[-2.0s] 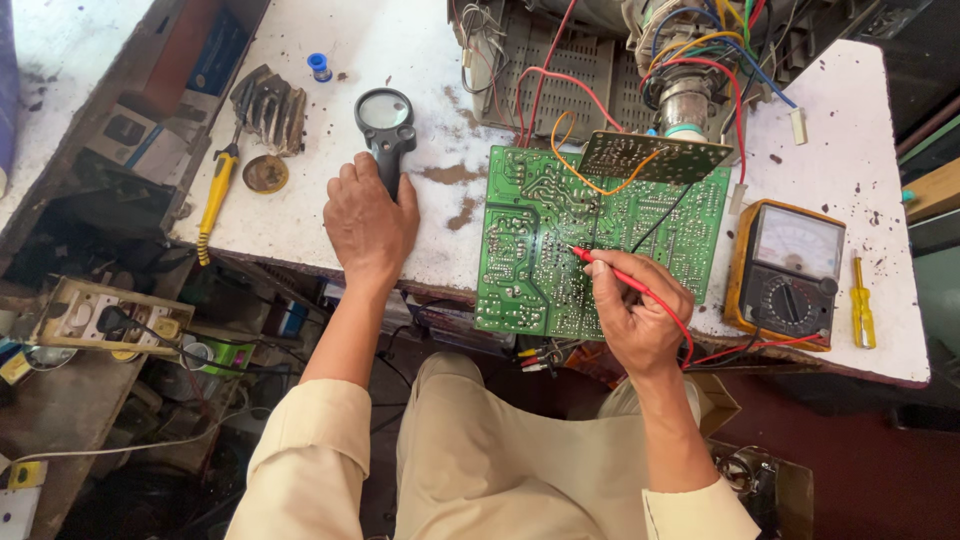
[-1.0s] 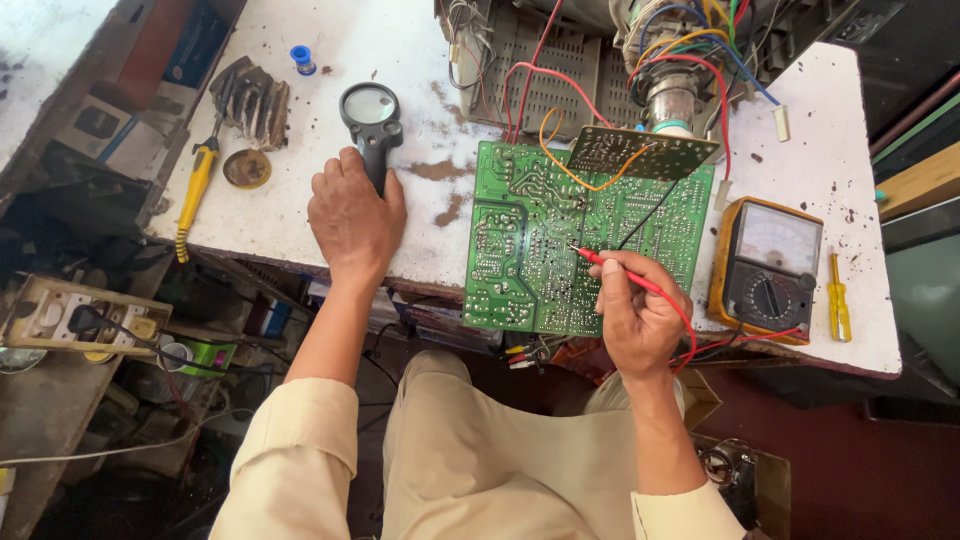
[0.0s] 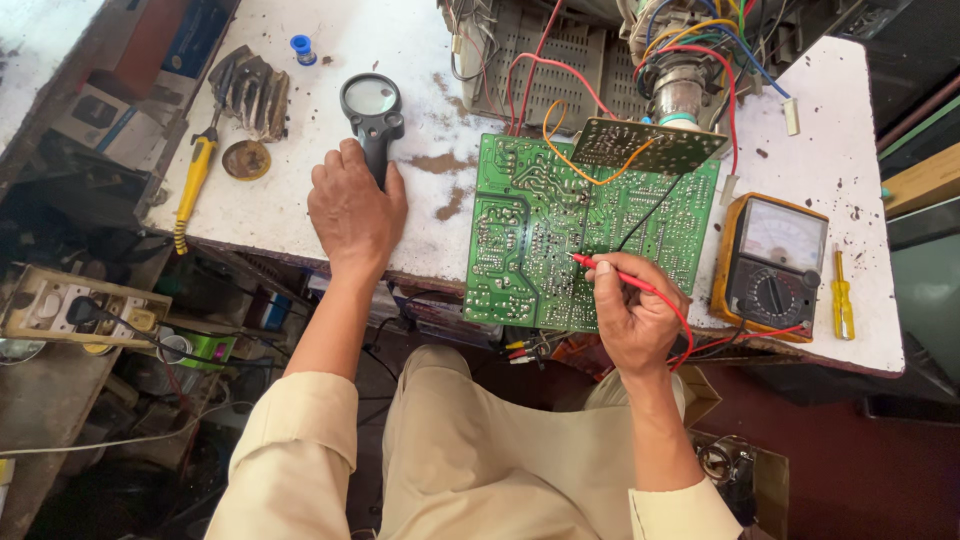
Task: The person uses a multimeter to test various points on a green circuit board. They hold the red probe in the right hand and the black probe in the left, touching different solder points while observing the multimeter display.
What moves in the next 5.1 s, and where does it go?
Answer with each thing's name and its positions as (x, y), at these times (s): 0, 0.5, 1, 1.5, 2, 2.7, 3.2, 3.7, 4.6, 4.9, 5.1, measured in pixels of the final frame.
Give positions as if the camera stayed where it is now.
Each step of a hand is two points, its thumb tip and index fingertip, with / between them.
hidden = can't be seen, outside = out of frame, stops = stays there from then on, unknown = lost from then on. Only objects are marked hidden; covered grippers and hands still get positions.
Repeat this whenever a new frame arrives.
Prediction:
red multimeter probe: (617, 276) (618, 285) (607, 287) (601, 301) (567, 321) stops
right hand: (605, 264)/(603, 259) (608, 274)/(606, 271) (597, 280)/(596, 272) (585, 289)/(587, 278) (556, 313)/(564, 298) stops

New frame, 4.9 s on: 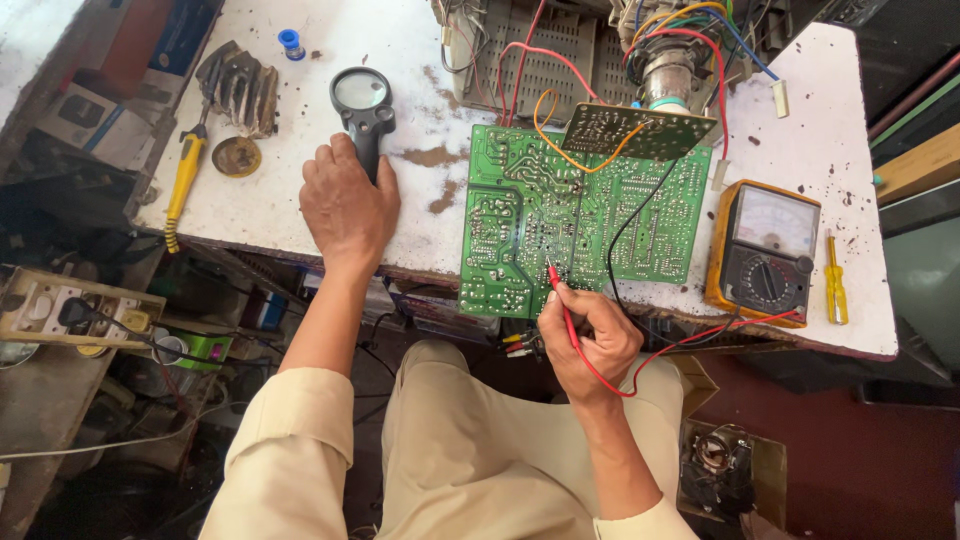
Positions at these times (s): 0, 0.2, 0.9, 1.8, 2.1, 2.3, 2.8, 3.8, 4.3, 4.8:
left hand: (384, 162)/(342, 144) (383, 164)/(343, 149) (383, 165)/(345, 152) (384, 163)/(344, 149) (383, 163)/(344, 148) (383, 163)/(343, 149) (383, 164)/(345, 151) (382, 166)/(343, 150) (378, 169)/(343, 166) (383, 164)/(345, 152)

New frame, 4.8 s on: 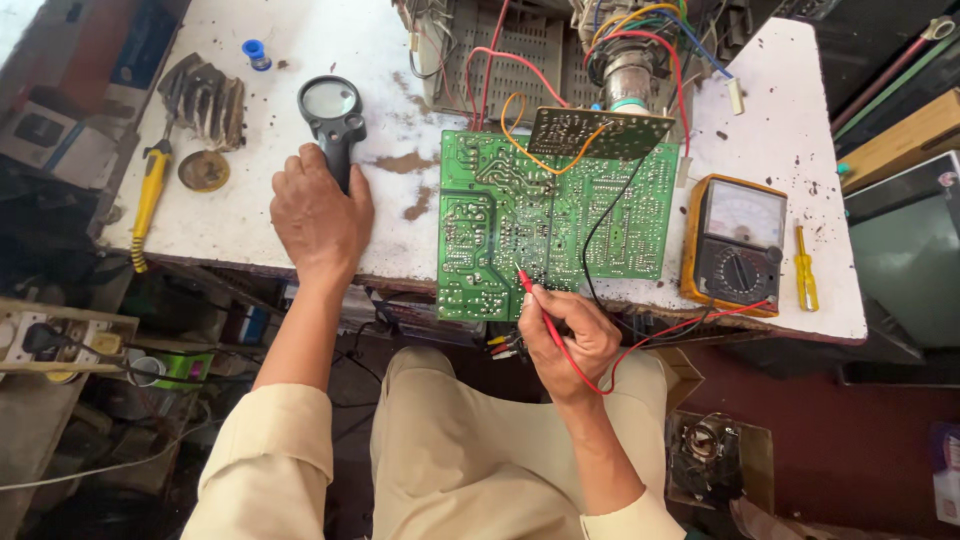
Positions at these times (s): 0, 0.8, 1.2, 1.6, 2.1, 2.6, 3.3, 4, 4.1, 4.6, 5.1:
red multimeter probe: (542, 310) (535, 312) (537, 311) (538, 312) (541, 311) (601, 312) (769, 282) (564, 316) (555, 309) stops
right hand: (531, 297)/(538, 286) (524, 300)/(530, 289) (526, 301)/(533, 292) (525, 301)/(532, 292) (529, 298)/(533, 290) (595, 299)/(602, 282) (740, 271)/(746, 264) (548, 303)/(554, 295) (542, 293)/(546, 287) (543, 289)/(547, 284) (535, 287)/(539, 279)

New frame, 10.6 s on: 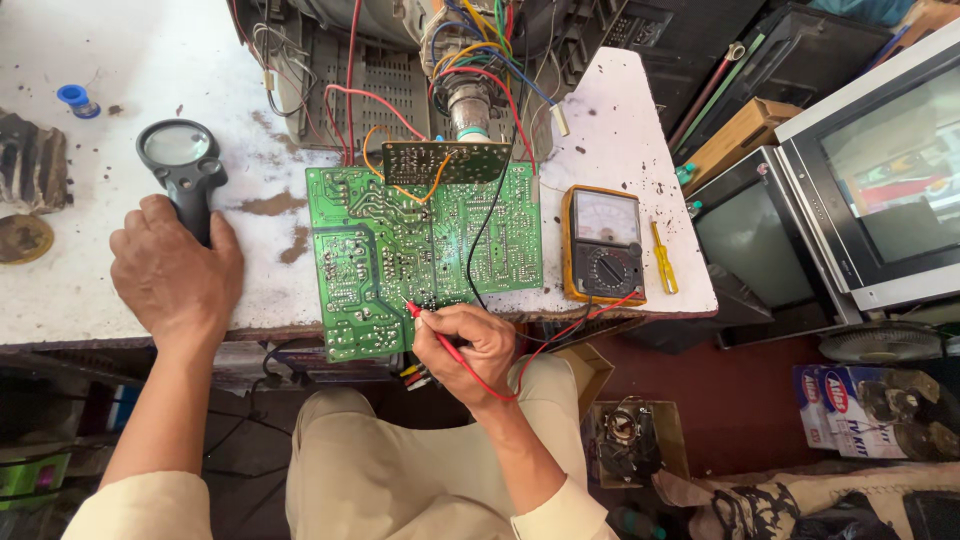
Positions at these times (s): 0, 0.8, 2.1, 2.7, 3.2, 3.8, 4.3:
red multimeter probe: (438, 334) (483, 327) (449, 331) (452, 327) (450, 327) (447, 334) (444, 334)
right hand: (420, 320)/(425, 316) (470, 312)/(476, 306) (434, 317)/(441, 313) (436, 312)/(442, 306) (437, 314)/(444, 310) (432, 321)/(439, 319) (429, 321)/(436, 317)

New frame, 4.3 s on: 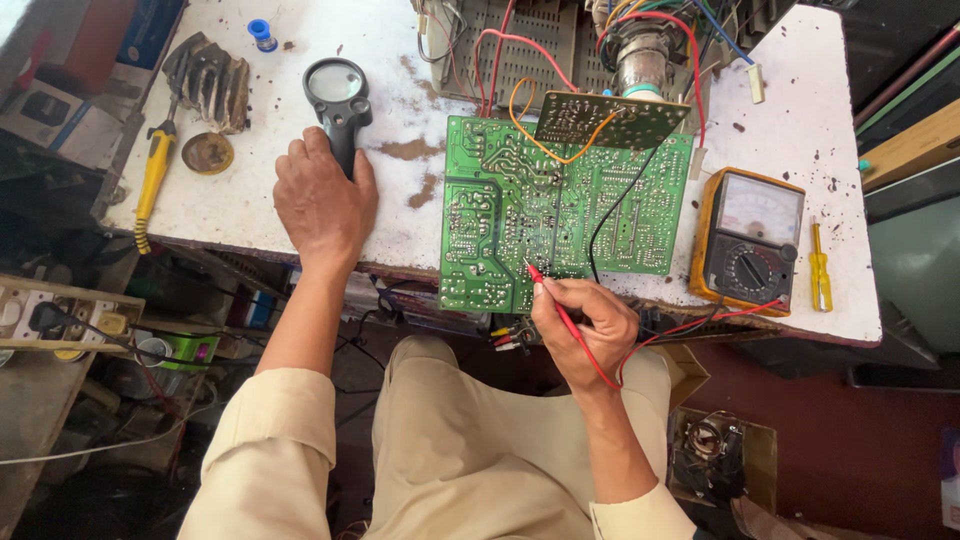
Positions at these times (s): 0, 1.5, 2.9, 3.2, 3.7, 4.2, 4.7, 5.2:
red multimeter probe: (555, 303) (587, 313) (808, 294) (724, 328) (563, 302) (558, 300) stops
right hand: (542, 287)/(550, 284) (577, 289)/(586, 279) (794, 269)/(795, 253) (717, 295)/(727, 276) (547, 286)/(554, 280) (543, 283)/(549, 276) (541, 285)/(547, 277) (537, 289)/(542, 282)

